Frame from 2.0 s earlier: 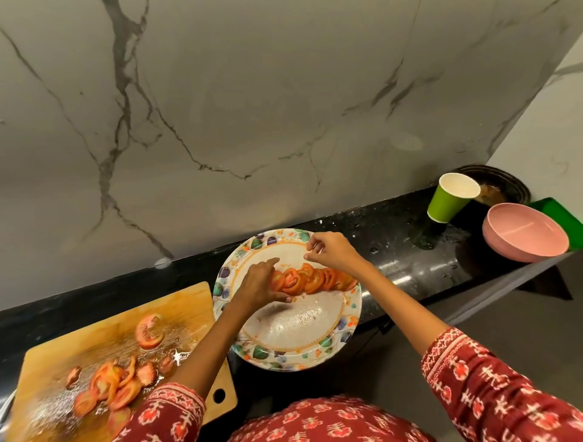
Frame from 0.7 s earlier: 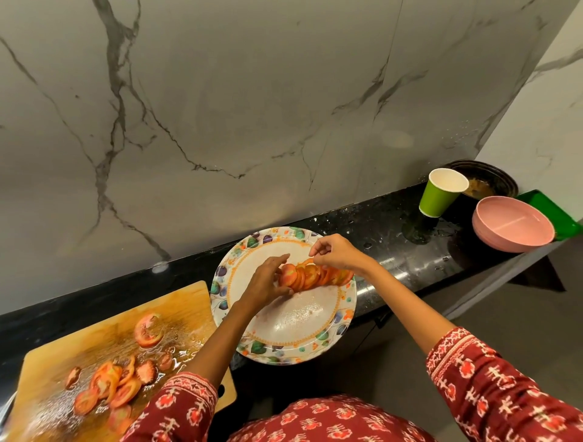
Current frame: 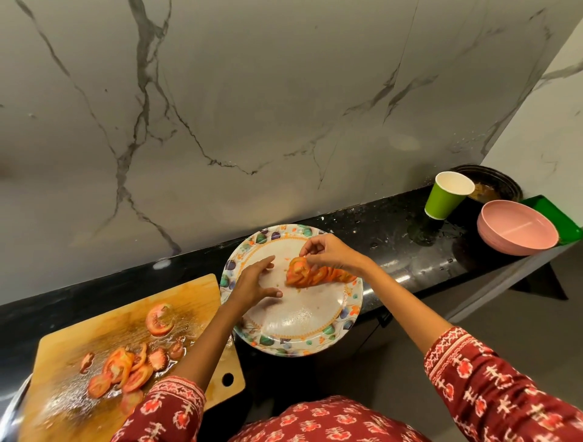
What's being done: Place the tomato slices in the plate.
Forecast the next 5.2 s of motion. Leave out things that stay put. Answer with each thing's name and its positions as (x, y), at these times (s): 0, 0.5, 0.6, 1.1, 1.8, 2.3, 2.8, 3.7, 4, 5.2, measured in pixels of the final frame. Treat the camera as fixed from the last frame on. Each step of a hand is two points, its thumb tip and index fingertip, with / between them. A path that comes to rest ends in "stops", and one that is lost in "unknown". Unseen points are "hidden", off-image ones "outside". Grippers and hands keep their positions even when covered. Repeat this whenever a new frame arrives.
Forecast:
left hand: (282, 292)/(272, 255) (286, 291)/(279, 264) (289, 290)/(280, 263) (298, 285)/(295, 255) (306, 289)/(296, 250) (303, 283)/(292, 250) (302, 285)/(292, 251) (308, 284)/(296, 247) (307, 284)/(295, 250) (311, 286)/(301, 251)
right hand: (305, 260)/(301, 256) (294, 263)/(293, 260) (302, 255)/(300, 253) (301, 287)/(293, 252) (303, 284)/(296, 244) (305, 285)/(299, 244) (308, 281)/(298, 243) (306, 279)/(295, 249) (308, 281)/(298, 247) (310, 282)/(306, 247)

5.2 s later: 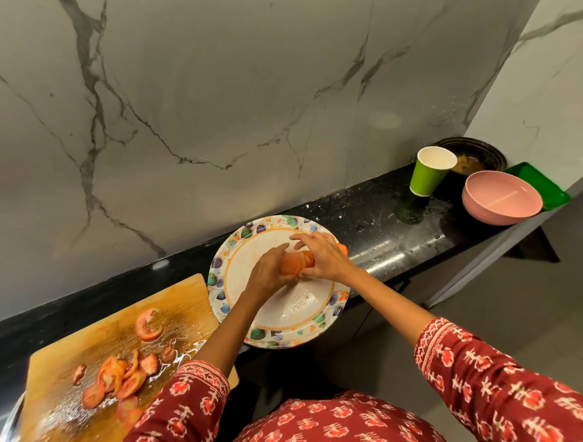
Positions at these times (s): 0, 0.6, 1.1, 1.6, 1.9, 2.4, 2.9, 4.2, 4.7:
left hand: (299, 276)/(287, 242) (307, 268)/(297, 238) (309, 269)/(295, 237) (305, 262)/(295, 235) (299, 262)/(290, 237) (299, 265)/(289, 238) (308, 274)/(294, 241) (307, 265)/(296, 239) (314, 270)/(302, 237)
right hand: (298, 273)/(291, 238) (307, 269)/(301, 232) (304, 267)/(296, 232) (298, 260)/(293, 237) (298, 266)/(291, 233) (296, 269)/(293, 226) (306, 271)/(301, 224) stops

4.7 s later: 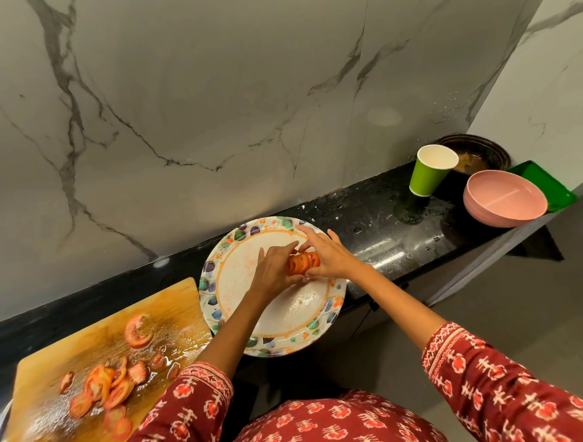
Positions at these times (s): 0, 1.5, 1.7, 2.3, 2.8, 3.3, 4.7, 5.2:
row of overlapping tomato slices: (304, 262) (318, 257) (318, 257) (320, 257) (319, 257) (318, 257) (318, 256) (313, 257)
left hand: (308, 274)/(297, 240) (319, 266)/(307, 235) (320, 269)/(308, 234) (325, 266)/(313, 233) (325, 267)/(312, 233) (320, 263)/(313, 241) (320, 265)/(310, 239) (316, 267)/(306, 237)
right hand: (303, 272)/(297, 225) (321, 268)/(319, 225) (321, 270)/(318, 225) (332, 264)/(330, 221) (333, 264)/(325, 224) (322, 263)/(314, 227) (319, 267)/(316, 222) (316, 269)/(310, 228)

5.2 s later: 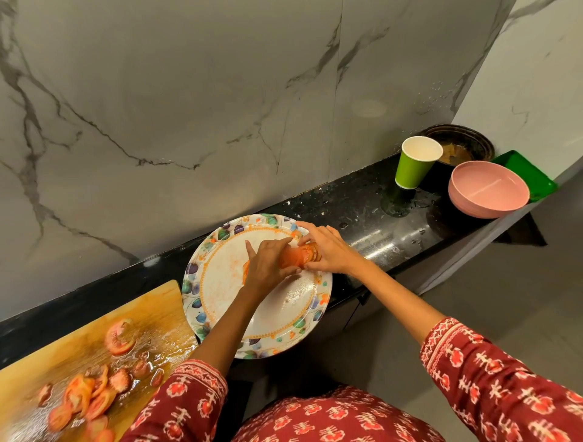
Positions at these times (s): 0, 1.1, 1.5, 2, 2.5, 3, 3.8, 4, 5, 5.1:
row of overlapping tomato slices: (299, 255) (297, 256) (291, 258) (280, 261) (279, 262) (270, 266) stops
left hand: (302, 265)/(291, 235) (300, 265)/(289, 233) (289, 271)/(274, 235) (277, 279)/(261, 241) (282, 277)/(266, 242) (272, 281)/(255, 246) (274, 276)/(256, 245) (274, 275)/(256, 245) (270, 281)/(251, 247) (268, 283)/(250, 247)
right hand: (303, 267)/(296, 225) (300, 265)/(293, 222) (299, 265)/(291, 224) (290, 267)/(282, 225) (285, 268)/(277, 225) (273, 275)/(265, 229) (271, 274)/(262, 229) (277, 272)/(267, 226) stops

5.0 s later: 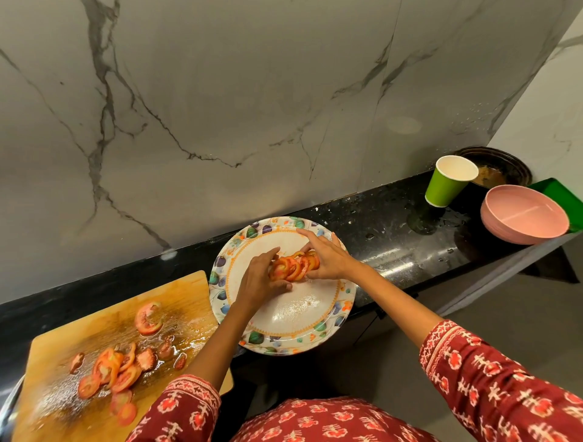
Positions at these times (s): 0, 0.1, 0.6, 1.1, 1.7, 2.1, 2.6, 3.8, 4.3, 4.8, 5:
left hand: (294, 282)/(278, 247) (292, 284)/(277, 247) (288, 283)/(277, 249) (296, 278)/(283, 245) (292, 282)/(279, 247) (284, 286)/(274, 249) (286, 280)/(276, 246) (262, 270)/(260, 261) (261, 268)/(265, 266) (271, 269)/(275, 265) (275, 270)/(274, 264)
right hand: (301, 275)/(298, 229) (300, 274)/(298, 228) (297, 281)/(290, 231) (297, 274)/(293, 229) (297, 274)/(292, 230) (290, 280)/(282, 234) (286, 282)/(279, 234) (288, 281)/(283, 229) (286, 281)/(281, 233) (288, 282)/(284, 231) (289, 280)/(286, 230)

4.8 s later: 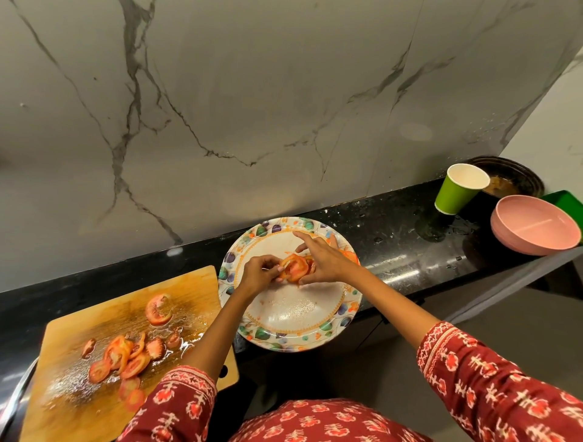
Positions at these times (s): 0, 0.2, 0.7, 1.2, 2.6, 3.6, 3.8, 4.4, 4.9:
row of overlapping tomato slices: (298, 267) (300, 268) (302, 267) (300, 266) (307, 267) (311, 265) (312, 264) (316, 263) (319, 261)
left hand: (279, 267)/(283, 264) (283, 268)/(283, 263) (304, 281)/(293, 251) (293, 268)/(286, 249) (309, 280)/(300, 246) (311, 278)/(300, 247) (311, 279)/(301, 248) (317, 274)/(305, 245) (321, 267)/(313, 242)
right hand: (295, 281)/(294, 231) (297, 279)/(296, 230) (301, 278)/(298, 230) (295, 278)/(297, 229) (307, 277)/(304, 228) (313, 273)/(309, 226) (314, 271)/(313, 223) stops

